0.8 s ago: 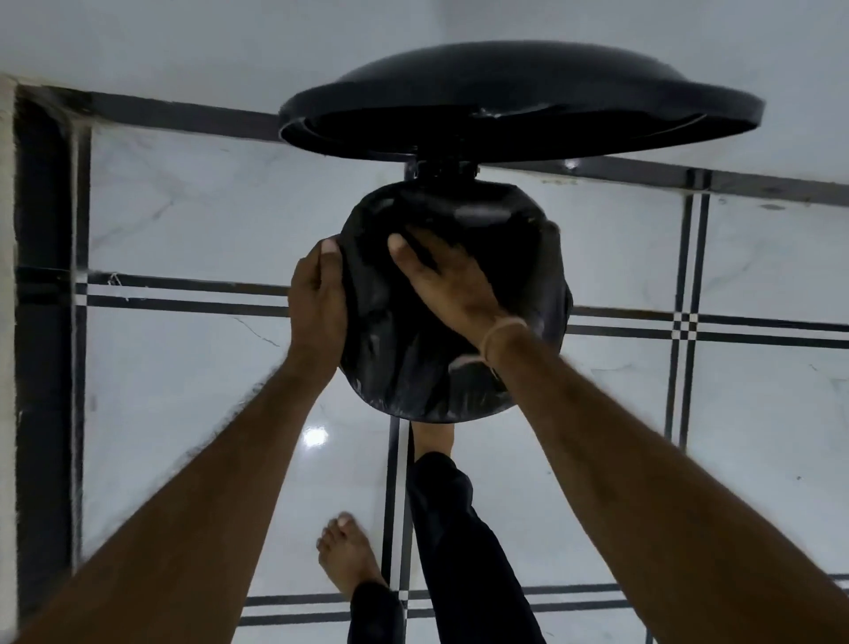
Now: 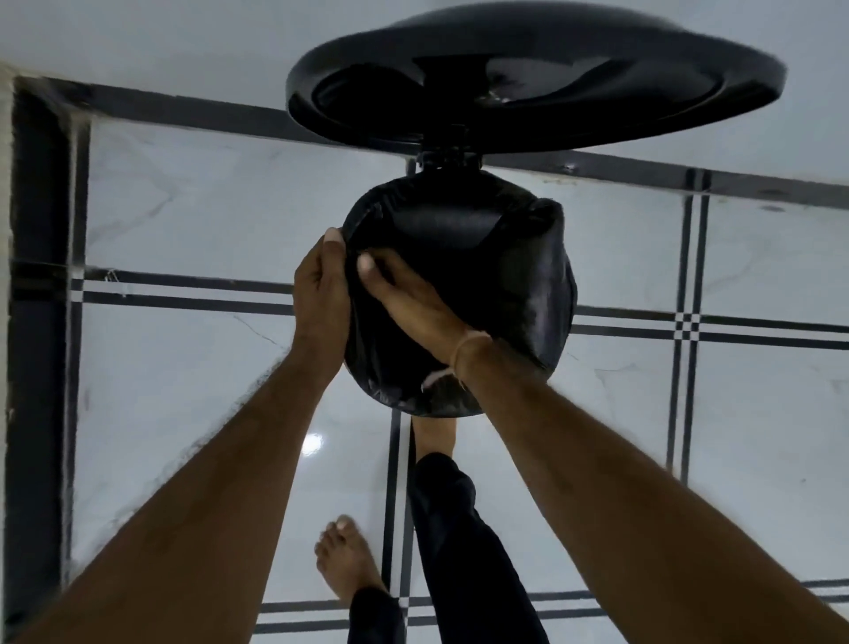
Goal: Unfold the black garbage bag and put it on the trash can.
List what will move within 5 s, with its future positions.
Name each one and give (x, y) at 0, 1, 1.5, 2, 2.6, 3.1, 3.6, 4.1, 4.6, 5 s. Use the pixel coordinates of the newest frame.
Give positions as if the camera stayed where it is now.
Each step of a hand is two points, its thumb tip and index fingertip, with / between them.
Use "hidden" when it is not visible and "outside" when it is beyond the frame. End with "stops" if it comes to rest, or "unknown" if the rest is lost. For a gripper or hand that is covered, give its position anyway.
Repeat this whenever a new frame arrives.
left hand: (337, 236)/(361, 268) (337, 233)/(348, 277) (336, 234)/(347, 279) (337, 231)/(370, 261) (342, 345)/(378, 349) (388, 387)/(412, 376) (339, 332)/(364, 327) (324, 252)/(342, 271) (377, 185)/(383, 203) (397, 175)/(397, 196)
right hand: (360, 262)/(351, 257) (398, 243)/(391, 236) (452, 303)/(457, 288) (373, 302)/(371, 279) (508, 383)/(539, 364) (505, 391)/(484, 377) (568, 323)/(528, 327) (572, 238)/(547, 266) (525, 181)/(525, 207) (486, 168)/(483, 193)

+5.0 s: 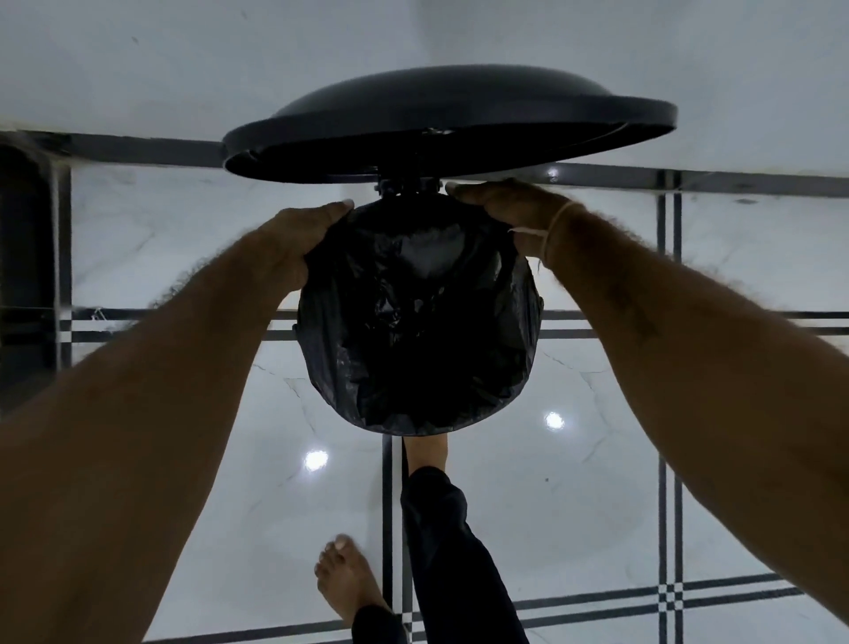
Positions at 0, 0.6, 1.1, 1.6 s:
black round trash can lid: (450, 125) (450, 125) (450, 125) (429, 297)
left hand: (359, 206)/(362, 225) (296, 271)/(327, 284) (226, 208)/(258, 230) (330, 285)/(321, 259)
right hand: (445, 193)/(445, 217) (533, 243)/(496, 280) (661, 144)/(606, 155) (522, 269)/(527, 245)

